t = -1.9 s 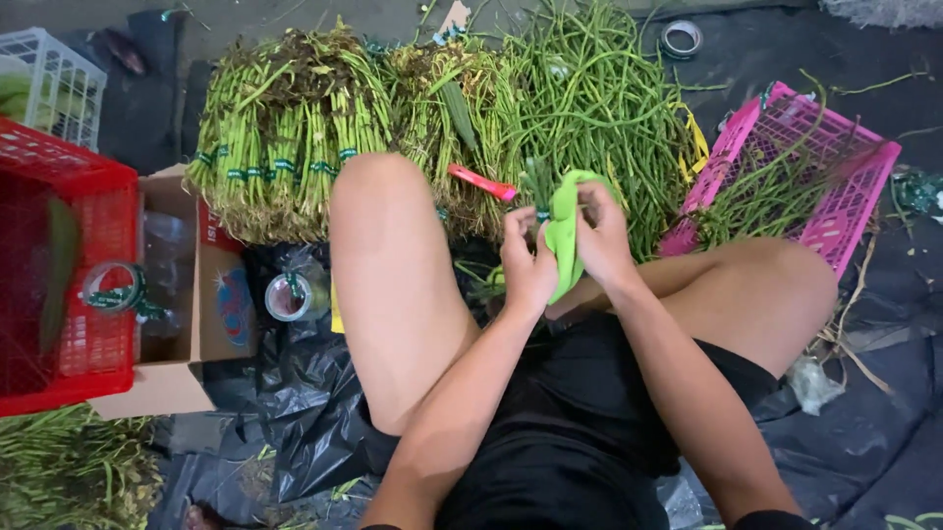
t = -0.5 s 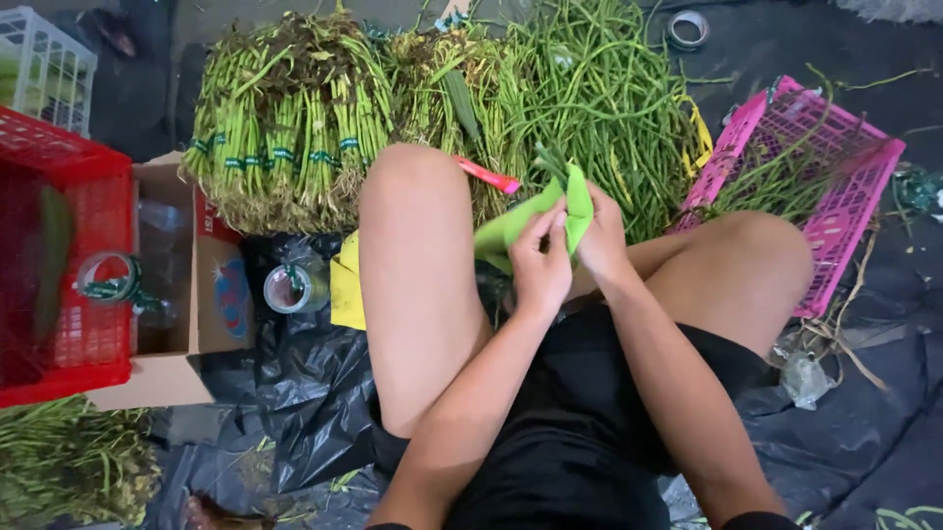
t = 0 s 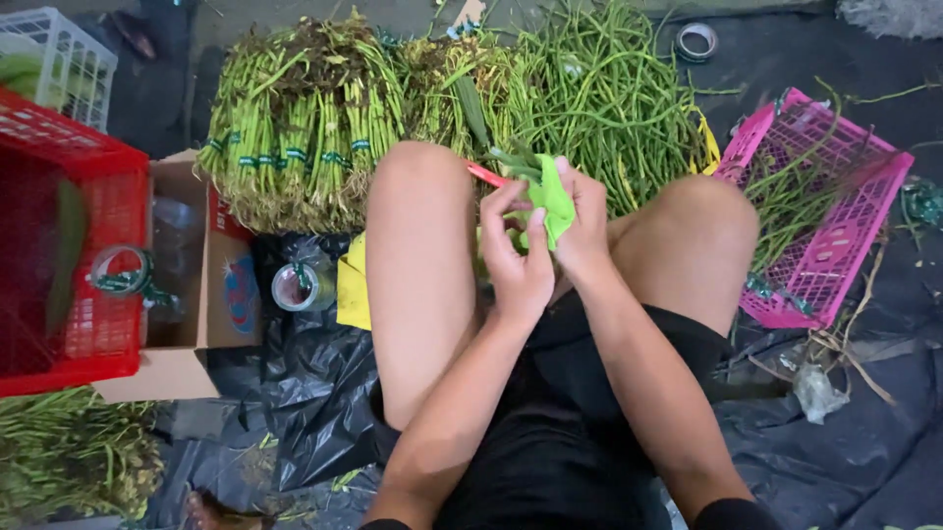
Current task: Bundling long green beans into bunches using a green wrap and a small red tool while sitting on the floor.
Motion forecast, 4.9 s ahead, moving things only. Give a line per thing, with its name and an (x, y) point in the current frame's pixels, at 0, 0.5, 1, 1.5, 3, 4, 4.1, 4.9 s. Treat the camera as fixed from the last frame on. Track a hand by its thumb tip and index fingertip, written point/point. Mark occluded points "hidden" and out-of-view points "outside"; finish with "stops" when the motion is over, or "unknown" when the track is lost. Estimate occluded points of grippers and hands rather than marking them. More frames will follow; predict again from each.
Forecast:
bright green cloth: (553, 202) (540, 171) (519, 134) (535, 139) (550, 159) (548, 154) (543, 154) (569, 143)
tied bunch of long green beans: (519, 168) (512, 50) (481, 26) hidden hidden (505, 98) (504, 95) (499, 86)
left hand: (537, 211)/(521, 180) (550, 79)/(564, 50) outside/(553, 29) (522, 16)/(524, 67) (561, 74)/(513, 111) (503, 36)/(486, 105) (499, 40)/(474, 96) (441, 41)/(439, 87)
right hand: (559, 164)/(548, 211) (550, 65)/(516, 88) (504, 76)/(504, 82) (532, 97)/(526, 66) (563, 115)/(566, 104) (546, 136)/(548, 120) (544, 137)/(547, 119) (577, 131)/(580, 99)

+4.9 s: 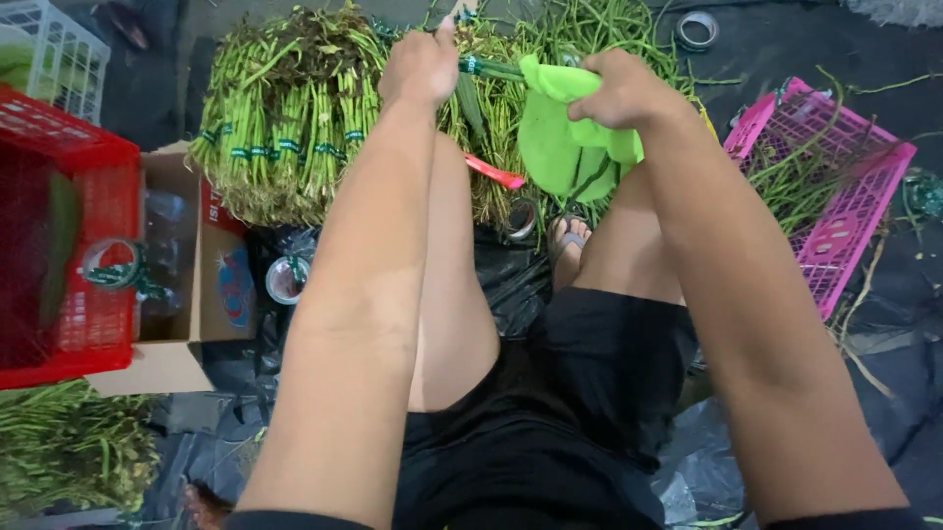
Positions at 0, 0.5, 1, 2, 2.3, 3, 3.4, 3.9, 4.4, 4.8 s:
bright green cloth: (572, 130) (576, 124) (560, 135) (586, 107) (554, 123) (572, 125) (598, 107) (550, 119) (611, 120) (611, 105)
tied bunch of long green beans: (501, 69) (501, 78) (502, 77) (503, 75) (499, 78) (490, 86) (494, 81) (493, 108) (491, 79) (452, 56)
left hand: (441, 19)/(439, 69) (448, 89)/(450, 119) (515, 44)/(505, 96) (465, 38)/(449, 112) (520, 41)/(497, 87) (514, 33)/(478, 104) (491, 23)/(454, 100) (528, 23)/(514, 107) (464, 20)/(437, 98) (415, 20)/(385, 58)
right hand: (581, 117)/(584, 84) (583, 104)/(594, 80) (562, 113)/(565, 95) (599, 118)/(601, 92) (556, 122)/(558, 100) (581, 115)/(582, 87) (600, 118)/(602, 91) (556, 119)/(562, 96) (628, 116)/(644, 93) (632, 131)/(643, 114)

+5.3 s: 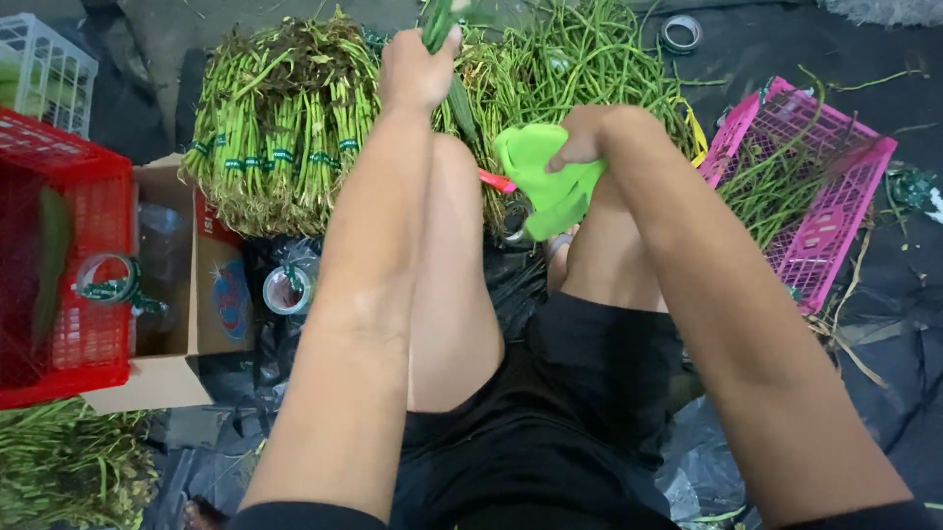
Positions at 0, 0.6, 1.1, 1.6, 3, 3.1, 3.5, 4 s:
bright green cloth: (548, 174) (573, 177) (582, 167) (577, 156) (523, 173) (493, 175) (477, 163) (496, 262)
tied bunch of long green beans: (438, 24) (549, 31) (527, 35) (518, 45) hidden hidden hidden hidden
left hand: (452, 33)/(448, 61) (567, 38)/(555, 57) (553, 29)/(571, 71) (555, 24)/(564, 82) (550, 123)/(520, 137) (531, 125)/(498, 132) (504, 128)/(475, 112) (516, 157)/(488, 158)
right hand: (559, 174)/(568, 153) (557, 147)/(554, 139) (562, 131)/(571, 117) (554, 112)/(549, 86) unknown

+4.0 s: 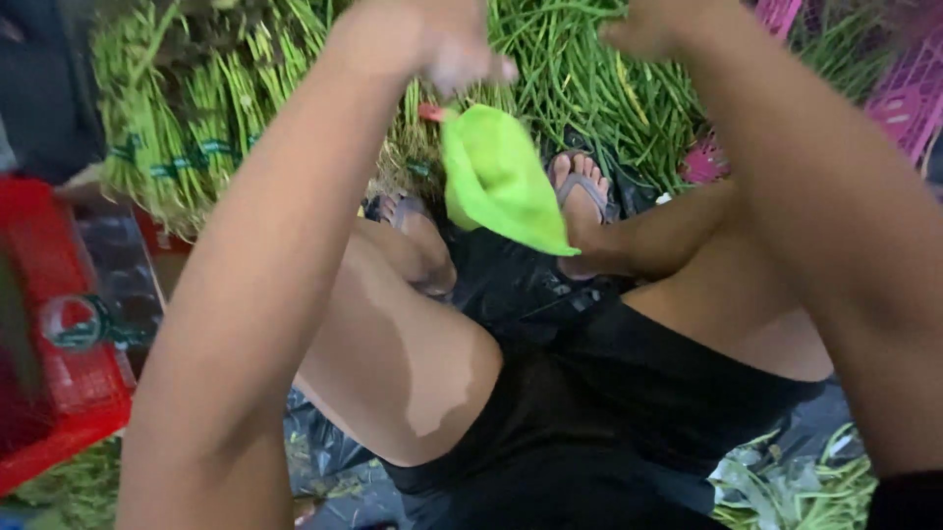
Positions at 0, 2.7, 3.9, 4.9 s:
bright green cloth: (498, 180) (503, 215) (513, 152) (595, 326)
right hand: (612, 46)/(625, 17) (552, 154)/(544, 153) (523, 102)/(544, 116) (575, 284)/(597, 294)

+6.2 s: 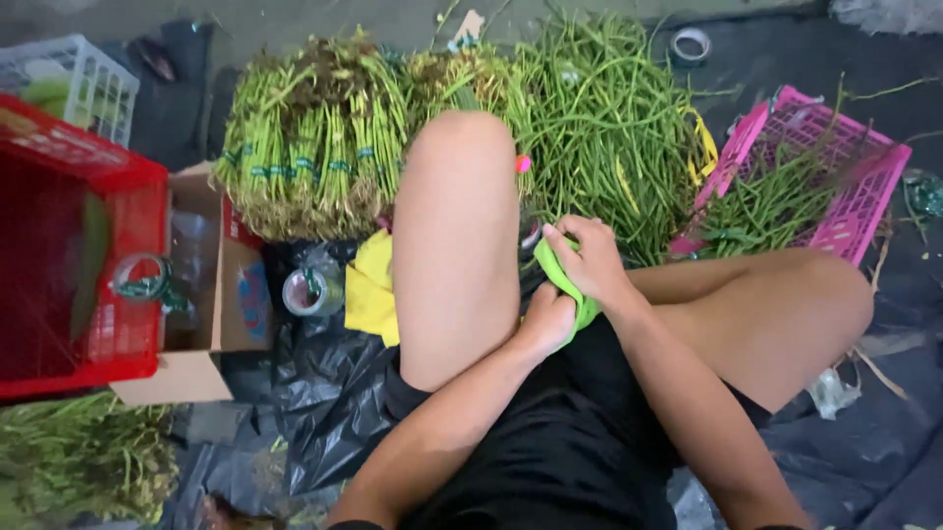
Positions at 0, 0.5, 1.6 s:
bright green cloth: (566, 287) (569, 285) (556, 259)
left hand: (571, 299)/(576, 289) (534, 390)/(535, 337) (438, 232)/(437, 236)
right hand: (547, 225)/(560, 245) (577, 218)/(588, 232) (578, 211)/(581, 230)

